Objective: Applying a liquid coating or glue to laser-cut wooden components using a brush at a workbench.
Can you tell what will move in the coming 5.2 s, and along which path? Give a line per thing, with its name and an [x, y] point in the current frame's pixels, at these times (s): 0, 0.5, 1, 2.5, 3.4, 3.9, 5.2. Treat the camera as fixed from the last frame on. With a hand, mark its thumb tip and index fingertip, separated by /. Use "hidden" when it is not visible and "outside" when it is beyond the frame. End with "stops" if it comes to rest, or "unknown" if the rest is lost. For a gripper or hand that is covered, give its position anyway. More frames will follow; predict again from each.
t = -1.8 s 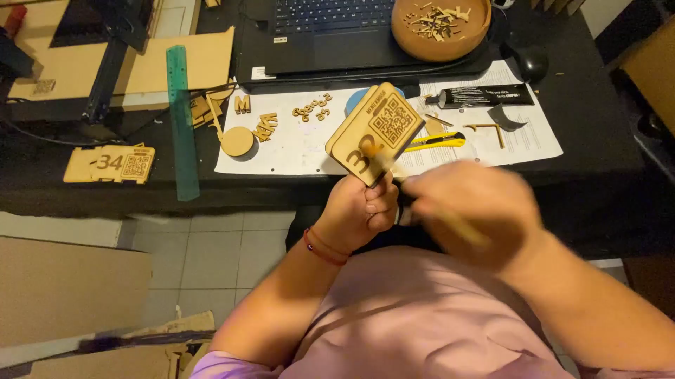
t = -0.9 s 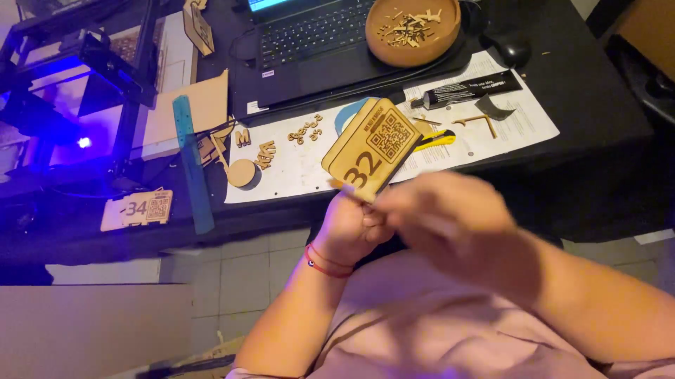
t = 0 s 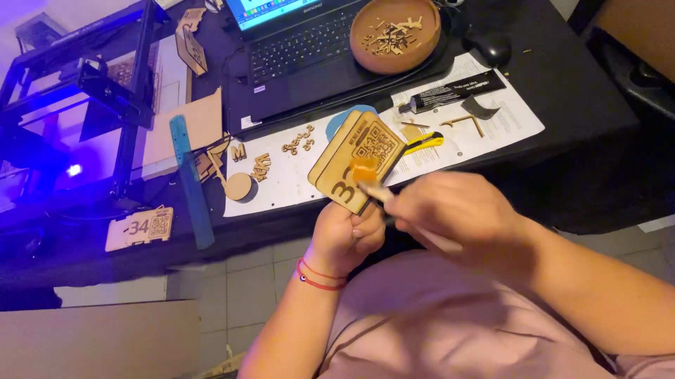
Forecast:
wooden stand engraved with 32 and QR code: [358, 162] [359, 171] [359, 170] [356, 172] [354, 168] [358, 170] [373, 168]
flat paintbrush with wooden handle: [406, 213] [448, 202] [445, 199] [423, 263] [481, 209] [486, 142] [430, 235]
left hand: [374, 205]/[355, 221] [371, 208]/[351, 233] [376, 206]/[355, 232] [370, 239]/[367, 244] [371, 224]/[379, 187] [371, 230]/[358, 232] [380, 227]/[366, 223]
right hand: [403, 223]/[390, 209] [426, 212]/[414, 201] [445, 198]/[427, 207] [431, 274]/[412, 255] [467, 203]/[459, 211] [469, 148]/[473, 141] [430, 265]/[409, 247]

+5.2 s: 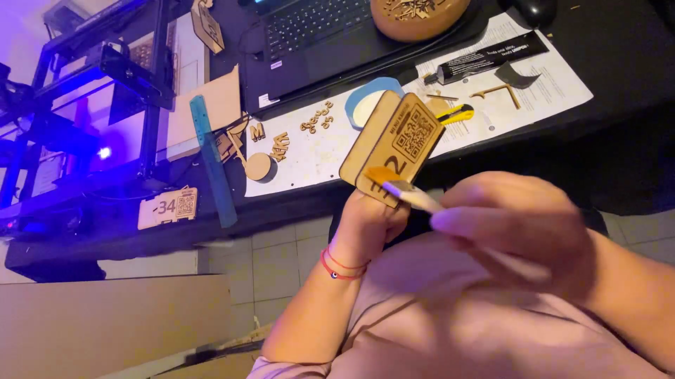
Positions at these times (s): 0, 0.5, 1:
flat paintbrush with wooden handle: [454, 221] [488, 102] [519, 126]
left hand: [400, 210]/[385, 205] [394, 194]/[387, 204] [399, 201]/[394, 195]
right hand: [453, 254]/[431, 234] [495, 177]/[491, 175] [516, 130]/[501, 151]

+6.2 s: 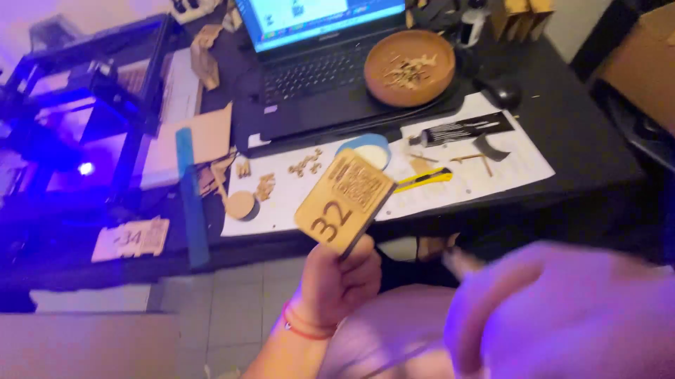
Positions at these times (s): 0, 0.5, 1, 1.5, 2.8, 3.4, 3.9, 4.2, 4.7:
wooden stand engraved with 32 and QR code: [345, 202] [350, 199] [359, 191] [358, 198] [358, 202] [355, 192] [350, 194] stops
flat paintbrush with wooden handle: hidden [427, 212] [397, 230] [411, 203] [479, 168] [421, 249] [493, 198] [494, 208] [495, 187]
left hand: [364, 245]/[341, 268] [361, 235]/[344, 262] [367, 249]/[347, 249] [360, 253]/[357, 255] [367, 244]/[344, 259] [366, 242]/[348, 254] [363, 252]/[342, 262] stops

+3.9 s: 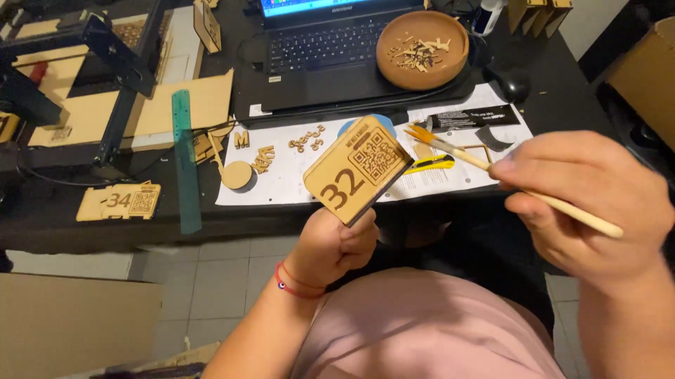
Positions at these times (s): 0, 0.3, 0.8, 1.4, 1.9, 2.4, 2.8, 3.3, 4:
wooden stand engraved with 32 and QR code: [359, 171] [359, 171] [357, 174] [359, 180] [285, 200] [293, 207] [326, 201] [352, 188] [358, 185]
flat paintbrush with wooden handle: [512, 180] [511, 191] [513, 170] [526, 110] [394, 118] [379, 112] [438, 96] [385, 229] [384, 240]
left hand: [366, 230]/[344, 238] [365, 232]/[348, 238] [364, 236]/[343, 239] [355, 223]/[337, 244] [260, 213]/[269, 196] [265, 218]/[268, 193] [299, 209]/[314, 185] [328, 198]/[332, 167] [323, 207]/[337, 166]
right hand: [517, 191]/[505, 171] [484, 202]/[488, 196] [494, 163]/[496, 166] [519, 104]/[523, 109] [387, 117]/[398, 113] [379, 112]/[382, 113] [444, 84]/[445, 91] [382, 230]/[378, 224] [379, 240]/[378, 232]

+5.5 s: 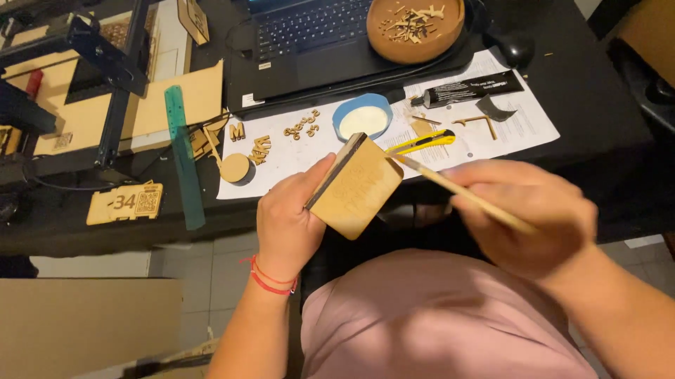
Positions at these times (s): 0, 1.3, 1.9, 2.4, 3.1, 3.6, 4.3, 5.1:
wooden stand engraved with 32 and QR code: [354, 186] [334, 198] [350, 204] [358, 185] [368, 176] [366, 183] [368, 191] [365, 191]
flat paintbrush with wooden handle: [459, 191] [452, 244] [424, 226] [409, 270] [402, 254] [481, 193] [450, 162] [429, 178]
left hand: [324, 184]/[331, 160] [317, 191]/[322, 167] [320, 195]/[337, 172] [330, 183]/[333, 160] [333, 176]/[339, 153] [336, 178]/[339, 156] [339, 186]/[346, 161] [329, 190]/[344, 164]
right hand: [452, 214]/[454, 210] [462, 259]/[439, 230] [432, 252]/[412, 226] [414, 278]/[402, 271] [418, 274]/[404, 253] [472, 180]/[471, 195] [443, 151]/[453, 162] [432, 174]/[424, 185]

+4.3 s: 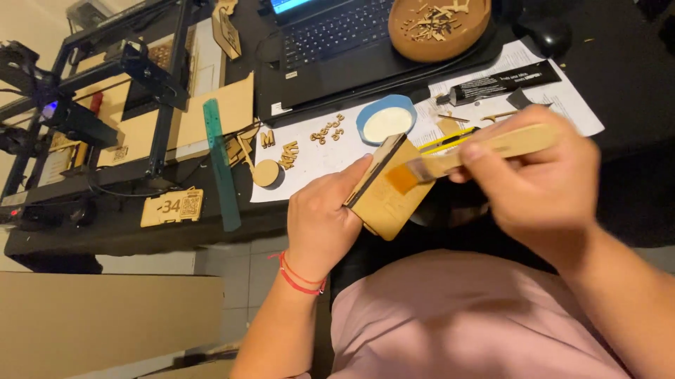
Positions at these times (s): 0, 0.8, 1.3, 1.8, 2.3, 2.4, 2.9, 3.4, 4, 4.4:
wooden stand engraved with 32 and QR code: [390, 187] [386, 187] [381, 184] [367, 195] [367, 193] [367, 189] [368, 190] [373, 189] [363, 197] [372, 192]
flat paintbrush with wooden handle: [470, 156] [451, 172] [448, 228] [523, 141] [513, 128] [510, 146] [489, 138] [418, 184] [530, 102] [473, 173]
left hand: [361, 184]/[367, 159] [351, 188]/[365, 161] [351, 185]/[356, 159] [346, 190]/[344, 166] [343, 188]/[343, 164] [343, 188]/[344, 163] [344, 187]/[346, 165] [343, 190]/[355, 166] [341, 192]/[340, 167] [349, 190]/[350, 166]
right hand: [463, 145]/[474, 155] [453, 169]/[446, 180] [454, 235]/[446, 235] [515, 138]/[510, 160] [496, 124]/[502, 130] [493, 136]/[504, 147] [476, 120]/[501, 130] [424, 167]/[427, 172] [529, 81]/[549, 96] [474, 163]/[473, 178]

